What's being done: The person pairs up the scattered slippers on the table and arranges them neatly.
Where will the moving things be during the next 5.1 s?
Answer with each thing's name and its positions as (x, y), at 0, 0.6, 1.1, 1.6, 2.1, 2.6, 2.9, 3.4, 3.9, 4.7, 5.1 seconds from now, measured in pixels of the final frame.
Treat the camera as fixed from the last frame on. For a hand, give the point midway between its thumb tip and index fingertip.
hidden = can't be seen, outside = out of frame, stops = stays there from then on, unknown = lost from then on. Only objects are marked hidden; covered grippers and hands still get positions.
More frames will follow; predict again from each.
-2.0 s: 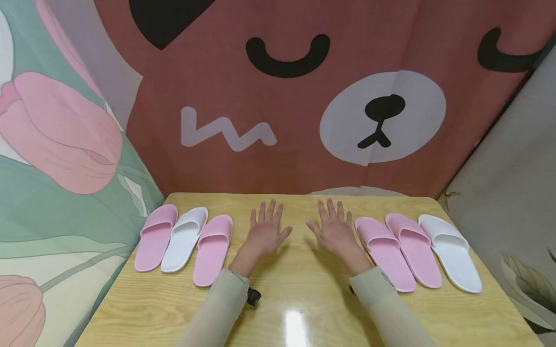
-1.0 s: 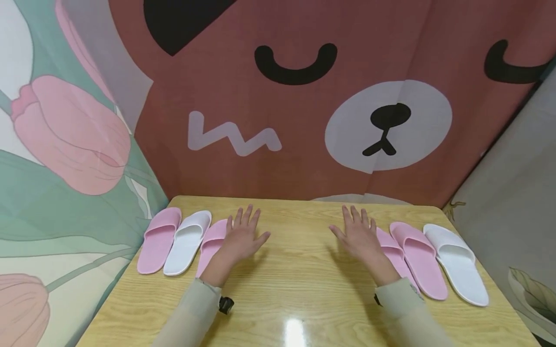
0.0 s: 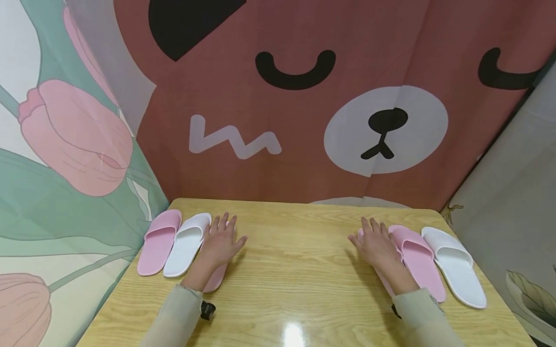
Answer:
pink slipper: (216, 257) (216, 257) (217, 257) (217, 258) (217, 258) (218, 258) (219, 257) (223, 258) (228, 255) (238, 248) (242, 246)
pink slipper: (385, 264) (385, 264) (384, 265) (384, 266) (384, 266) (384, 266) (383, 265) (381, 265) (377, 261) (370, 252) (365, 250)
left hand: (242, 227) (234, 231) (232, 233) (231, 234) (232, 235) (232, 235) (232, 236) (235, 236) (240, 233) (250, 224) (254, 222)
right hand: (359, 226) (367, 235) (374, 241) (375, 245) (374, 245) (374, 244) (375, 250) (372, 250) (369, 239) (362, 230) (357, 229)

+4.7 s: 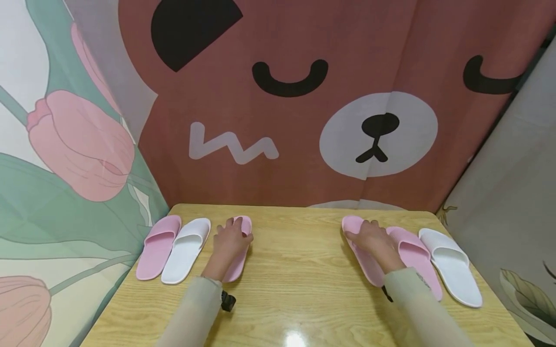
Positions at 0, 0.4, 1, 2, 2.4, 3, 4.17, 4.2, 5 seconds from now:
pink slipper: (236, 250) (240, 248) (246, 246) (261, 240) (264, 238) (272, 236) (279, 235) stops
pink slipper: (364, 251) (360, 248) (351, 246) (343, 241) (340, 240) (330, 236) (318, 235) (318, 235) (313, 235)
left hand: (249, 227) (252, 226) (255, 224) (271, 219) (275, 217) (282, 215) (288, 214) stops
right hand: (358, 232) (354, 231) (346, 226) (334, 218) (332, 216) (324, 214) (314, 213) stops

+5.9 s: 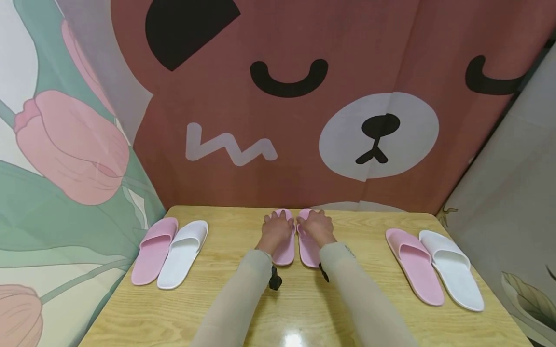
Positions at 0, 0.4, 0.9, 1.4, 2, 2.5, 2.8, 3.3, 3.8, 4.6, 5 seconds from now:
left hand: (290, 215) (290, 215) (288, 216) (288, 211) (282, 210) (273, 210) (268, 210) (259, 210) (249, 214) (231, 217) (221, 218)
right hand: (307, 218) (307, 217) (310, 217) (314, 214) (323, 210) (331, 208) (337, 207) (347, 207) (356, 209) (375, 211) (388, 214)

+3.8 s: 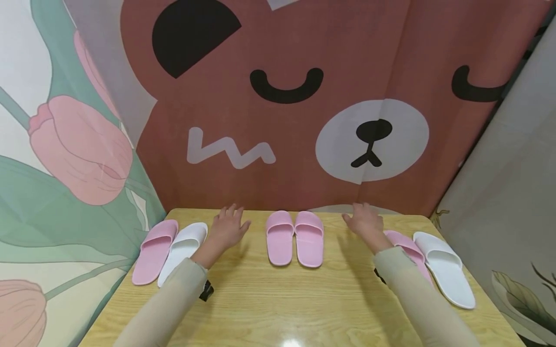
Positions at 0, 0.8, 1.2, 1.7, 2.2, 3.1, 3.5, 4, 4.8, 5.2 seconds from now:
left hand: (248, 215) (231, 217) (221, 219) (211, 221) (206, 222) (204, 225) (204, 228) (204, 231) stops
right hand: (352, 210) (370, 212) (382, 215) (395, 219) (411, 227) (422, 233) (429, 237) stops

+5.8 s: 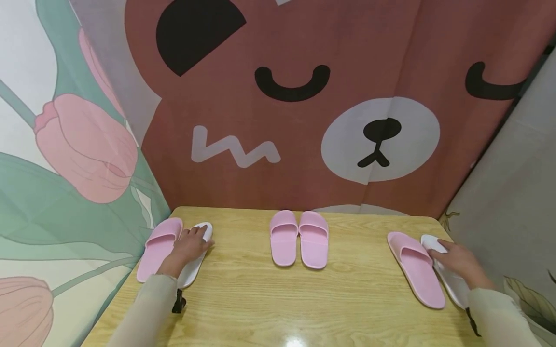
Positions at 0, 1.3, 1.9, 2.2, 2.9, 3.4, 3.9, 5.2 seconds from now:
white slipper: (191, 255) (193, 254) (192, 255) (193, 255) (192, 254) (193, 252) (196, 251) (201, 249)
white slipper: (452, 272) (450, 271) (452, 271) (452, 271) (452, 266) (450, 262) (447, 259) (431, 251)
left hand: (211, 234) (211, 234) (210, 234) (208, 233) (206, 231) (208, 228) (211, 226) (217, 224)
right hand: (438, 245) (438, 245) (438, 243) (440, 243) (442, 239) (440, 233) (437, 231) (419, 224)

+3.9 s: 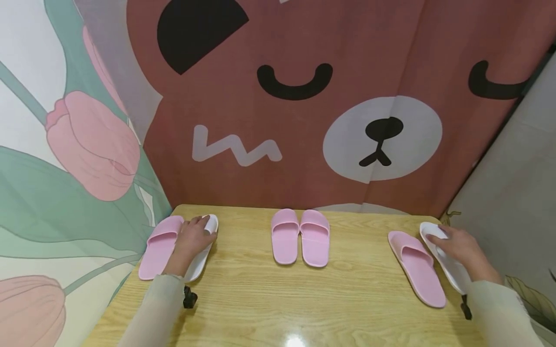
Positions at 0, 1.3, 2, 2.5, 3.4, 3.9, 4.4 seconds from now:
white slipper: (198, 249) (203, 247) (206, 246) (208, 245) (213, 243) (215, 242) (218, 241)
white slipper: (448, 258) (433, 250) (421, 248) (414, 246) (399, 242) (391, 240) (380, 236)
left hand: (213, 225) (219, 223) (221, 222) (224, 221) (229, 219) (230, 218) (233, 217)
right hand: (438, 230) (420, 223) (408, 220) (401, 218) (387, 214) (380, 213) (369, 210)

